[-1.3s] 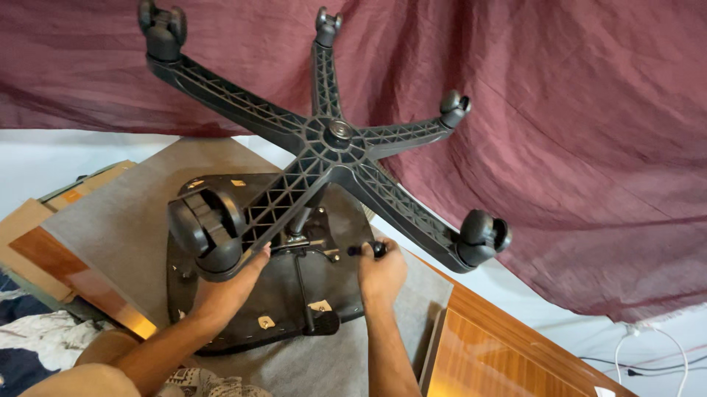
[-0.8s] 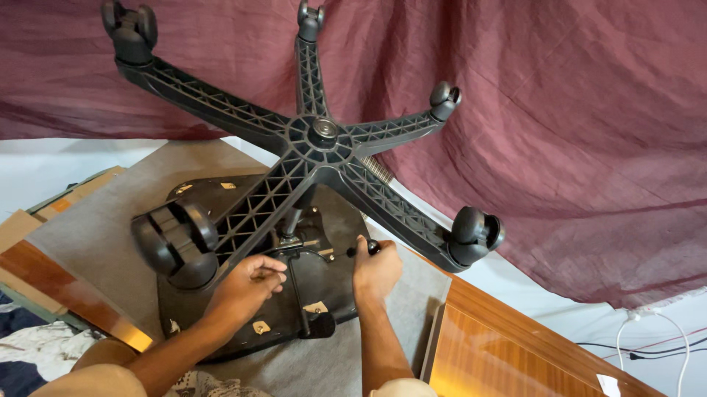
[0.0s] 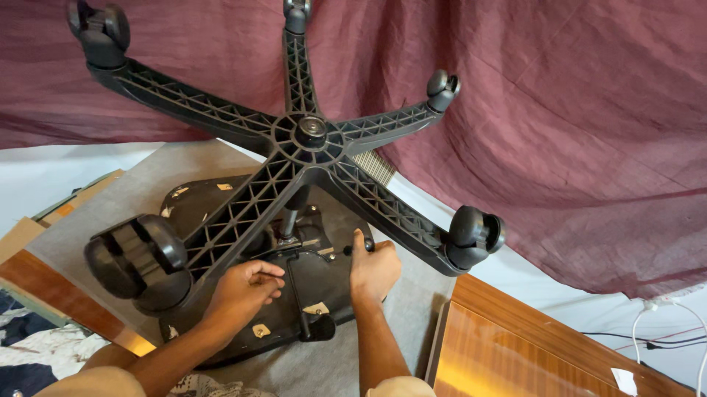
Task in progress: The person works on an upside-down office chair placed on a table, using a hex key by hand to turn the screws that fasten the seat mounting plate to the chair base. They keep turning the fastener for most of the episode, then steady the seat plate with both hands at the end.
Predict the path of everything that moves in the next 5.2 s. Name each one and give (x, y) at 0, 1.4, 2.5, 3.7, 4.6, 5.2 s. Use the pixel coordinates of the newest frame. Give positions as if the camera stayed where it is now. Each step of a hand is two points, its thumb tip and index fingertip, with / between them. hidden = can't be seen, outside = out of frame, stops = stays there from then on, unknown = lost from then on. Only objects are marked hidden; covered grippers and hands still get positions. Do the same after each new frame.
black-handled hex key: (361, 248) (357, 237) (363, 246) (356, 248) (346, 237) hidden
left hand: (278, 284)/(283, 276) (298, 245)/(302, 238) (281, 277)/(285, 270) (273, 284)/(274, 276) (266, 288)/(268, 282) (258, 255)/(236, 220)
right hand: (358, 231)/(372, 253) (345, 224)/(365, 225) (365, 217)/(380, 217) (347, 231)/(355, 249) (337, 218)/(364, 220) (348, 217)/(370, 219)

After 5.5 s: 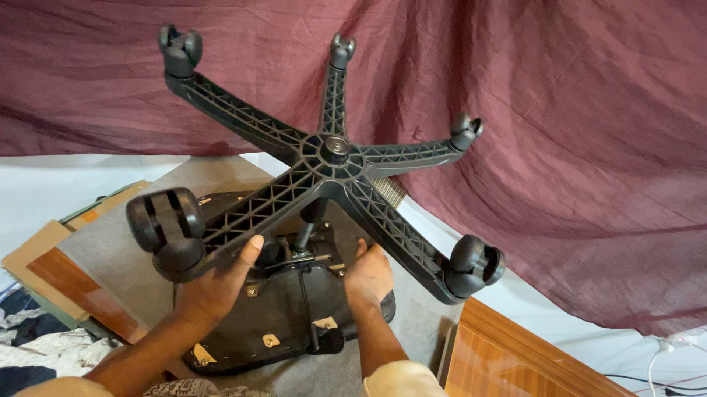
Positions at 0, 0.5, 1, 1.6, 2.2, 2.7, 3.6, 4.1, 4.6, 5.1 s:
left hand: (258, 248)/(252, 254) (252, 274)/(250, 266) (255, 281)/(255, 253) (243, 305)/(238, 281) (222, 370)/(221, 326) (219, 383)/(222, 330) (219, 388)/(221, 339) stops
right hand: (362, 244)/(374, 250) (364, 248)/(377, 243) (368, 250)/(373, 254) (362, 248)/(377, 244) (367, 243)/(375, 251) (359, 243)/(368, 253) (350, 262)/(361, 267) (353, 264)/(365, 261) (354, 273)/(367, 270) (354, 267)/(363, 272)

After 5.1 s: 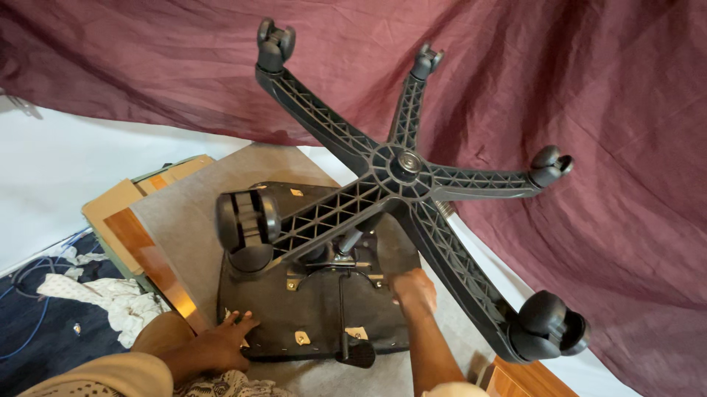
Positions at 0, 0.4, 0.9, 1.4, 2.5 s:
right hand: (391, 279)/(399, 286) (391, 286)/(407, 284) (400, 283)/(410, 286) (391, 279)/(398, 287) (400, 263)/(403, 278)

